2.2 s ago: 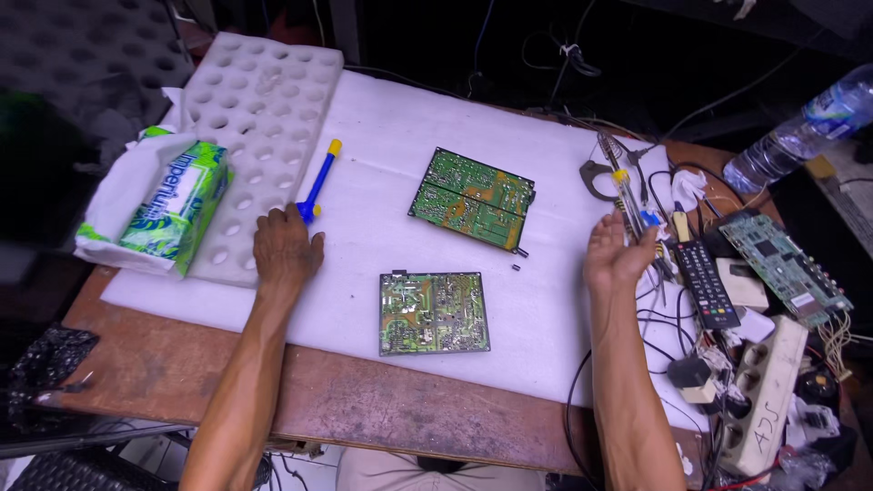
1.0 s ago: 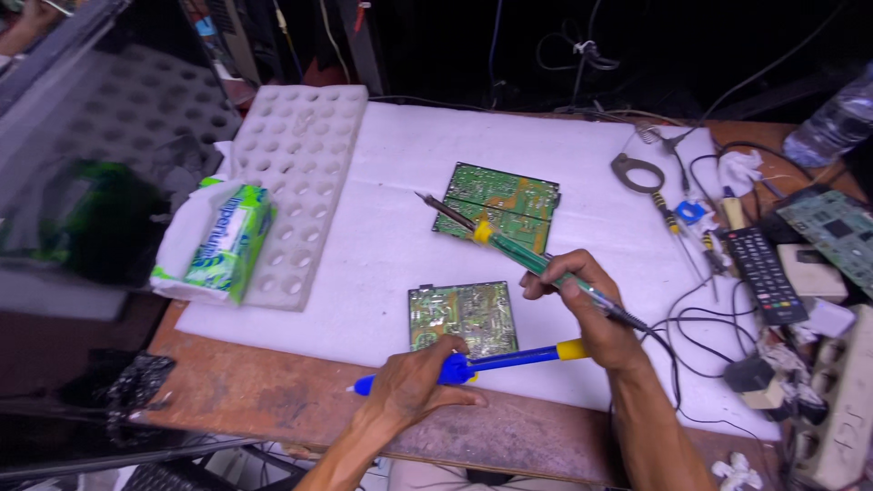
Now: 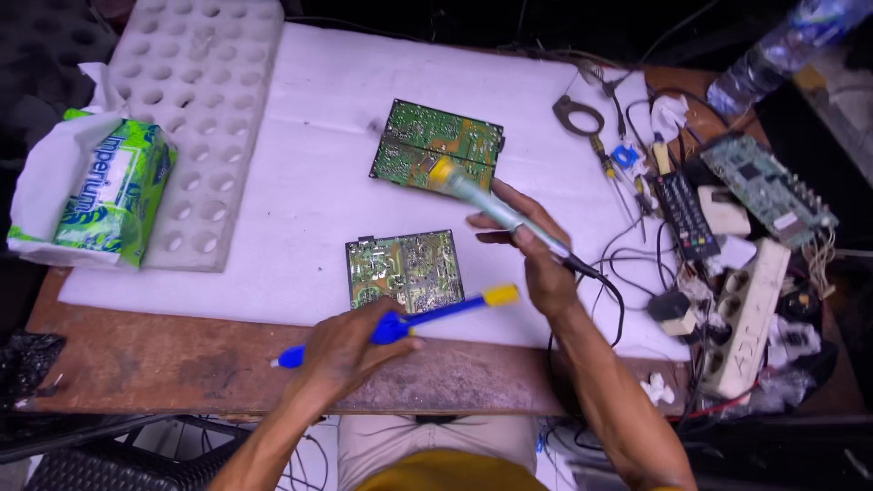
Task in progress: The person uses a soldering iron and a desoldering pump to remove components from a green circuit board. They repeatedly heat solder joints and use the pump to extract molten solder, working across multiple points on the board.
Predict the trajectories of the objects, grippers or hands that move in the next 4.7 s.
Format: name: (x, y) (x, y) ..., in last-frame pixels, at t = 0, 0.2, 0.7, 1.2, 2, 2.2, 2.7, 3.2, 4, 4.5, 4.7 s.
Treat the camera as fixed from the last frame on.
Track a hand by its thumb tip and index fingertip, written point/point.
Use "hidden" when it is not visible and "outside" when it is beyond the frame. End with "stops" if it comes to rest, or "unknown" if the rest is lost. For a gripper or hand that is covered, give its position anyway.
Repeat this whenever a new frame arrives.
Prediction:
blue and yellow desoldering pump: (391, 326) (323, 279) (297, 228) (299, 220) (307, 208) (308, 208) (310, 204) (301, 205) (322, 206) stops
soldering iron with yellow collar: (471, 192) (499, 209) (505, 276) (499, 304) (491, 313) (495, 305) (493, 302) (492, 293) (491, 316) (494, 308) (489, 316)
left hand: (420, 350)/(403, 320) (301, 280)/(338, 269) (309, 253)/(301, 203) (288, 223)/(294, 198) (311, 225)/(299, 175) (313, 230)/(297, 173) (316, 223)/(299, 169) (303, 221)/(287, 169) (328, 225)/(313, 171) stops
right hand: (520, 227)/(497, 186) (517, 238)/(516, 205) (513, 290)/(518, 266) (509, 310)/(501, 296) (496, 316)/(492, 306) (503, 307)/(499, 298) (502, 309)/(496, 296) (500, 313)/(490, 294) (494, 323)/(493, 303) (492, 313)/(493, 296) (487, 319)/(488, 302)

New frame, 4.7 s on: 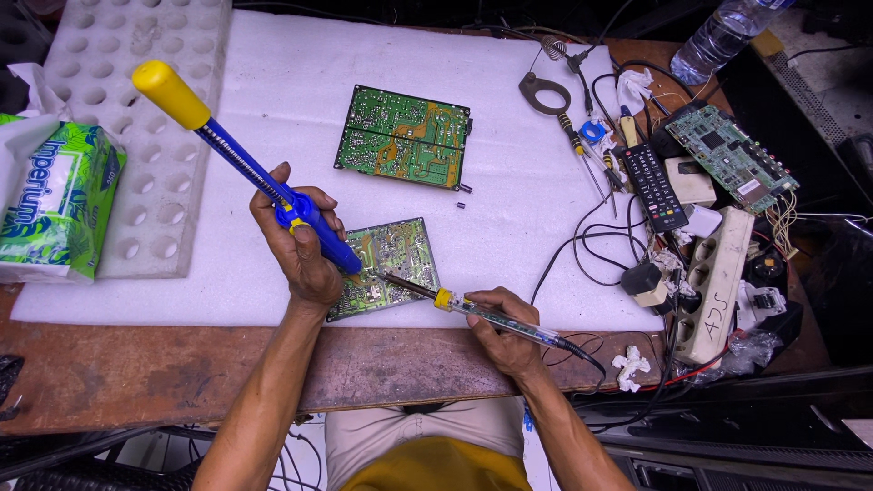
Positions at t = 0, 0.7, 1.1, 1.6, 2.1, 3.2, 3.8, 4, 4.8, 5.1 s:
blue and yellow desoldering pump: (293, 209) (285, 213) (285, 214) (286, 212) (315, 254) (305, 131) (303, 135) (303, 135) (294, 179) (306, 241)
soldering iron with yellow collar: (469, 310) (463, 309) (459, 309) (459, 309) (484, 293) (545, 262) (539, 264) (538, 265) (537, 264) (519, 270)
smaller green circuit board with brown component side: (381, 269) (381, 269) (381, 269) (381, 269) (379, 267) (374, 177) (373, 179) (373, 179) (377, 202) (377, 237)
left hand: (298, 228)/(282, 173) (290, 231)/(276, 177) (290, 232)/(274, 177) (290, 231)/(274, 177) (357, 288)/(322, 236) (333, 140)/(309, 125) (329, 143)/(302, 133) (328, 143)/(302, 134) (349, 197)/(309, 171) (344, 274)/(306, 235)
right hand: (467, 312)/(468, 295) (461, 312)/(461, 298) (457, 311)/(457, 299) (457, 311)/(457, 297) (488, 298)/(486, 283) (556, 271)/(559, 256) (550, 273)/(551, 257) (548, 274)/(549, 258) (550, 277)/(552, 260) (531, 282)/(533, 265)

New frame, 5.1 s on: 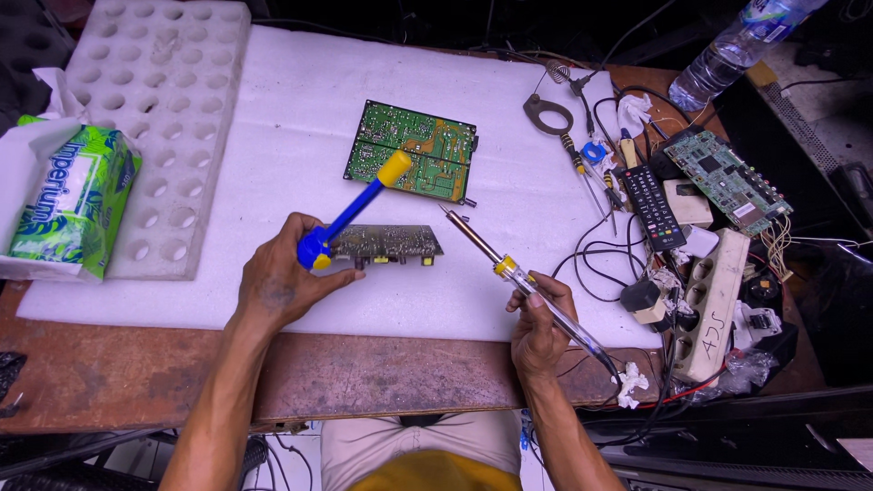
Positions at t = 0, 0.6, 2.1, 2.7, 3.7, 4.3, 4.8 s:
blue and yellow desoldering pump: (315, 247) (305, 271) (344, 162) (328, 148) (322, 148) (326, 155) (328, 153)
soldering iron with yellow collar: (521, 282) (475, 305) (525, 251) (523, 245) (518, 245) stops
smaller green circuit board with brown component side: (385, 245) (370, 260) (393, 189) (387, 174) (393, 179) stops
left hand: (350, 281)/(315, 242) (336, 305)/(301, 261) (363, 180)/(338, 155) (365, 155)/(341, 150) (358, 147)/(345, 143) (354, 164)/(346, 146) (354, 161)/(340, 155)
right hand: (532, 295)/(534, 278) (483, 310)/(480, 297) (537, 265)/(538, 249) (533, 257)/(534, 241) (525, 257)/(527, 242) stops

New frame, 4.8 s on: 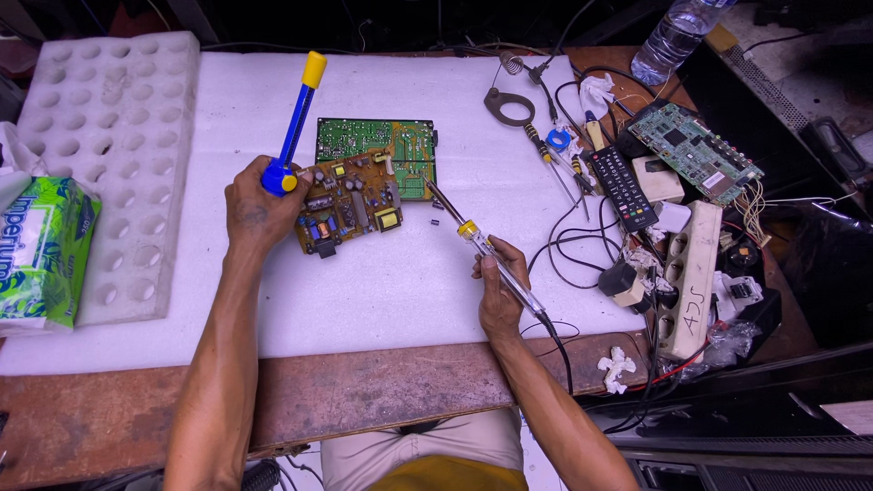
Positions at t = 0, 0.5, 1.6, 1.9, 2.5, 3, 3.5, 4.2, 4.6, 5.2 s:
blue and yellow desoldering pump: (280, 176) (292, 177) (252, 242) (257, 222) (264, 210) (294, 206) (318, 266) (301, 255) (286, 261) (342, 361)
soldering iron with yellow collar: (482, 245) (482, 245) (479, 248) (476, 247) (476, 248) (473, 238) (426, 231) (408, 241) (418, 256) (428, 229)
smaller green circuit board with brown component side: (348, 200) (355, 212) (327, 223) (329, 221) (334, 224) (348, 223) (342, 218) (343, 220) (345, 233) (342, 245)
left hand: (308, 181)/(293, 176) (317, 189)/(300, 185) (256, 247)/(271, 224) (266, 229)/(271, 212) (287, 229)/(286, 180) (306, 225)/(306, 173) (353, 274)/(293, 225) (316, 268)/(294, 217) (307, 278)/(293, 227) (348, 388)/(350, 345)
right hand: (489, 258)/(491, 241) (487, 257)/(491, 240) (484, 262)/(490, 242) (482, 261)/(486, 242) (483, 263)/(488, 243) (480, 251)/(486, 231) (415, 242)/(420, 216) (399, 254)/(398, 227) (405, 273)/(411, 244) (466, 248)/(434, 220)

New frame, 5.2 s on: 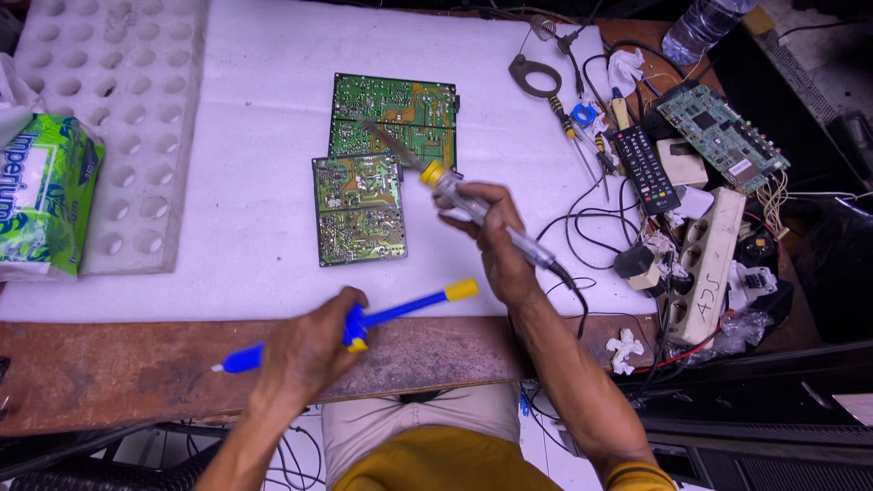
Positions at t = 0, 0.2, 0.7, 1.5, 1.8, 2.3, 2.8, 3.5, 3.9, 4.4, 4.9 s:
blue and yellow desoldering pump: (355, 325) (361, 336) (400, 339) (283, 235) (251, 150) (278, 146) (280, 149) (282, 151) (275, 157) (299, 162) (317, 203)
soldering iron with yellow collar: (457, 194) (443, 223) (371, 259) (472, 233) (478, 255) (463, 264) (456, 264) (455, 264) (457, 263) (457, 263) (475, 265)
left hand: (360, 352)/(364, 310) (387, 345)/(363, 316) (393, 340)/(403, 314) (295, 261)/(293, 211) (252, 162)/(242, 111) (277, 157)/(276, 110) (277, 159)/(279, 114) (285, 165)/(285, 118) (271, 170)/(272, 121) (298, 177)/(300, 128) (327, 223)/(328, 171)
right hand: (497, 216)/(461, 186) (487, 242)/(448, 220) (401, 283)/(374, 256) (477, 235)/(468, 220) (483, 254)/(477, 246) (465, 266)/(462, 257) (457, 265)/(454, 257) (457, 266)/(454, 258) (456, 262)/(454, 257) (456, 263)/(454, 258) (484, 258)/(476, 257)

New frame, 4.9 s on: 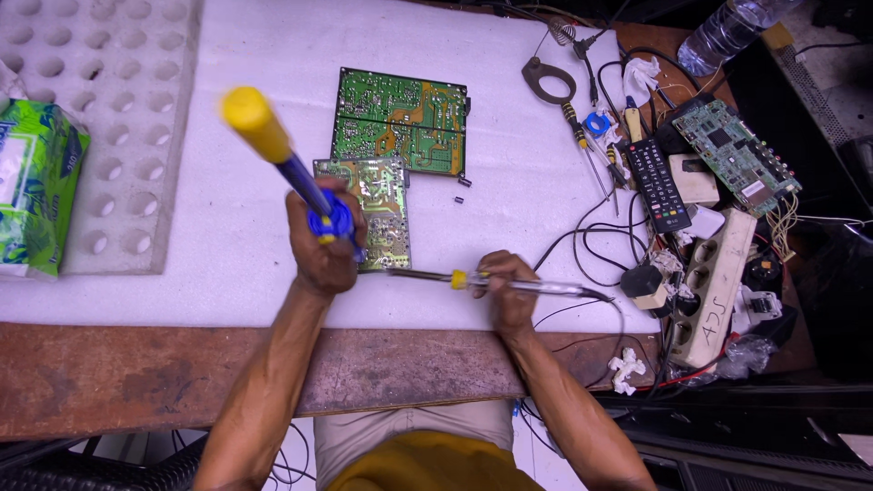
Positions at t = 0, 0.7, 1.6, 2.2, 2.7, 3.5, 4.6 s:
blue and yellow desoldering pump: (327, 218) (381, 317) (412, 340) (261, 235) (305, 172) (301, 175) (333, 212)
soldering iron with yellow collar: (484, 282) (516, 204) (404, 280) (492, 265) (473, 278) (470, 276) (488, 276)
left hand: (338, 242)/(338, 183) (368, 339)/(387, 300) (404, 339)/(415, 331) (269, 242)/(279, 200) (311, 185)/(319, 130) (298, 188)/(312, 133) (347, 231)/(354, 185)
right hand: (495, 276)/(486, 273) (535, 221)/(521, 185) (420, 302)/(409, 267) (494, 259)/(493, 249) (469, 276)/(472, 269) (467, 275)/(469, 268) (490, 271)/(490, 267)

